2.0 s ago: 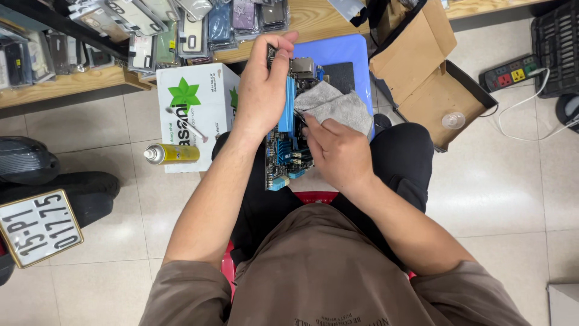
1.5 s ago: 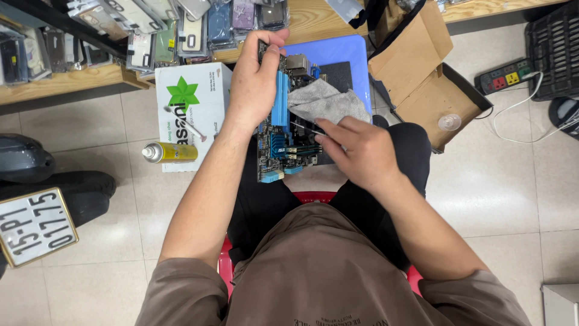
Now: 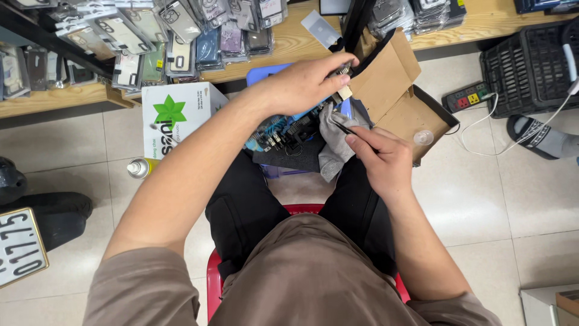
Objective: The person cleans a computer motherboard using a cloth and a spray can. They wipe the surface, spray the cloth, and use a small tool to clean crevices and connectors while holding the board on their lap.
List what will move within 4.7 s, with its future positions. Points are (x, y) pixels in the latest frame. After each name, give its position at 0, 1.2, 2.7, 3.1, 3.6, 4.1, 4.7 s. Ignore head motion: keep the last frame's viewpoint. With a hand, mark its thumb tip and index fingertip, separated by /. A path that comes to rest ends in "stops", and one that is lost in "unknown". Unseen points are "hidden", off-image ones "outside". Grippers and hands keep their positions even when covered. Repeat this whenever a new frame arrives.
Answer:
black tweezers: (345, 129) (344, 105) (346, 101) (336, 100) (333, 97) (332, 110) (333, 100)
left hand: (345, 78)/(355, 66) (308, 125)/(317, 78) (309, 103)/(307, 81) (306, 104)/(307, 80) (305, 104)/(307, 81) (309, 97)/(307, 81) (310, 95)/(305, 80)
right hand: (350, 136)/(348, 129) (343, 114)/(346, 107) (350, 113)/(352, 98) (342, 104)/(343, 92) (340, 104)/(340, 91) (334, 108)/(328, 116) (336, 110)/(339, 100)

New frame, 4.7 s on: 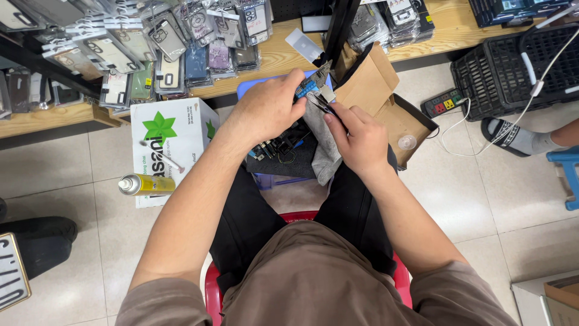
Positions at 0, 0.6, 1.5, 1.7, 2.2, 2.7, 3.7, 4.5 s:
black tweezers: (325, 107) (325, 119) (325, 107) (325, 104) (325, 106) (314, 106) (322, 109) (317, 104)
left hand: (304, 103)/(298, 89) (303, 99)/(297, 85) (303, 97)/(298, 84) (303, 98)/(298, 84) (302, 99)/(299, 84) (299, 82)/(299, 89) (302, 96)/(295, 83) (301, 100)/(298, 85)
right hand: (328, 117)/(330, 107) (322, 107)/(314, 117) (331, 111)/(331, 102) (337, 114)/(339, 104) (333, 110)/(332, 102) (322, 117)/(321, 110) (330, 118)/(331, 109) (325, 113)/(325, 106)

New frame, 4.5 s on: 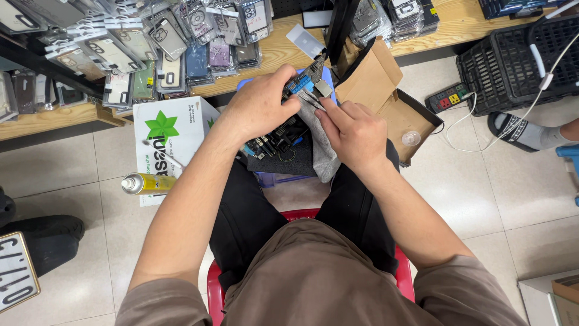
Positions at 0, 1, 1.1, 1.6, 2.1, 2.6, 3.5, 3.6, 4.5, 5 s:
computer motherboard: (289, 124) (283, 122) (283, 121) (281, 119) (279, 119) (279, 117) (291, 120) stops
grey cloth: (320, 138) (314, 132) (314, 133) (308, 121) (317, 130) (306, 119) (326, 135) (325, 135) (320, 140) (319, 141)
black tweezers: (314, 101) (317, 101) (315, 104) (288, 125) (322, 104) (300, 120) (338, 113) (347, 115) (318, 118) (316, 109)
left hand: (297, 98)/(295, 83) (292, 78)/(287, 96) (292, 79)/(286, 95) (290, 79)/(281, 95) (286, 76)/(278, 92) (288, 76)/(278, 92) (304, 95)/(303, 98) (306, 94)/(296, 103) (302, 85)/(292, 95) (296, 86)/(292, 97)
right hand: (322, 111)/(323, 104) (320, 113)/(322, 107) (318, 115)/(318, 105) (296, 131)/(297, 126) (327, 111)/(328, 105) (307, 128)/(307, 127) (341, 123)/(343, 114) (344, 122)/(346, 110) (321, 120)/(324, 110) (325, 117)/(326, 110)

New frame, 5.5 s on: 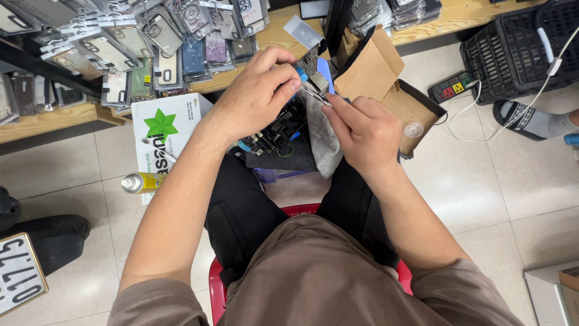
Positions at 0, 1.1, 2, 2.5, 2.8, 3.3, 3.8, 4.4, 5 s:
grey cloth: (321, 132) (316, 131) (310, 123) (318, 132) (314, 134) (308, 125) (307, 113) (309, 128) (321, 128)
black tweezers: (317, 97) (321, 99) (313, 110) (327, 103) (313, 108) (312, 102) (314, 107) (322, 109) (324, 97)
left hand: (296, 82)/(291, 90) (298, 86)/(294, 87) (300, 87)/(308, 82) (299, 92)/(293, 90) (300, 99)/(291, 94) (303, 94)/(302, 86) (305, 92)/(290, 100) (302, 94)/(286, 101) (302, 84)/(297, 59)
right hand: (328, 107)/(329, 96) (328, 112)/(327, 102) (317, 109)/(309, 117) (337, 112)/(328, 117) (320, 116)/(319, 112) (320, 112)/(309, 117) (319, 105)/(308, 111) (319, 113)/(326, 103) (330, 105)/(327, 101)

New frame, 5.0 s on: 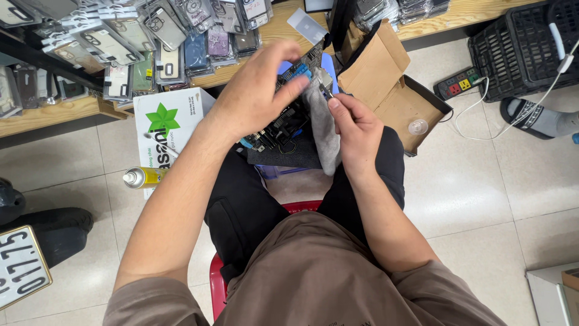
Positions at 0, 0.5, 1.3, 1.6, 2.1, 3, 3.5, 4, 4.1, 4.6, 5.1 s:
computer motherboard: (288, 112) (285, 107) (279, 106) (281, 106) (279, 108) (278, 103) (278, 103) (277, 106) (278, 107) (273, 109) (272, 107)
grey cloth: (324, 125) (311, 109) (310, 114) (306, 124) (306, 128) (319, 125) (320, 126) (308, 123) (307, 117) (306, 113) (304, 119)
black tweezers: (327, 93) (301, 107) (294, 113) (300, 108) (305, 102) (317, 86) (317, 89) (308, 103) (305, 109) (297, 107) (292, 118)
left hand: (305, 80)/(299, 53) (295, 69)/(288, 75) (295, 70)/(292, 73) (295, 71)/(289, 77) (296, 70)/(297, 65) (294, 65)/(291, 56) (295, 64)/(293, 53) (293, 66)/(292, 55) (294, 68)/(293, 57) (294, 66)/(294, 60) (297, 80)/(294, 59)
right hand: (333, 101)/(330, 98) (305, 119)/(305, 112) (302, 121)/(298, 127) (309, 113)/(303, 119) (311, 109)/(305, 113) (322, 93)/(327, 117) (322, 94)/(319, 100) (314, 111)/(308, 117) (312, 116)/(308, 116) (305, 115)/(302, 115) (300, 125)/(297, 124)

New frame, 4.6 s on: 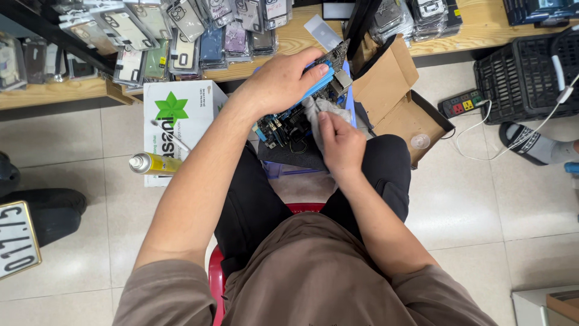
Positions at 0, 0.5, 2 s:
computer motherboard: (297, 107) (295, 105) (276, 98)
grey cloth: (324, 114) (322, 120) (360, 137)
black tweezers: (317, 108) (310, 118) (384, 145)
left hand: (324, 67)/(322, 61) (324, 80)/(322, 61) (237, 65)/(225, 69)
right hand: (324, 116)/(320, 116) (318, 125)/(314, 124) (391, 138)/(377, 151)

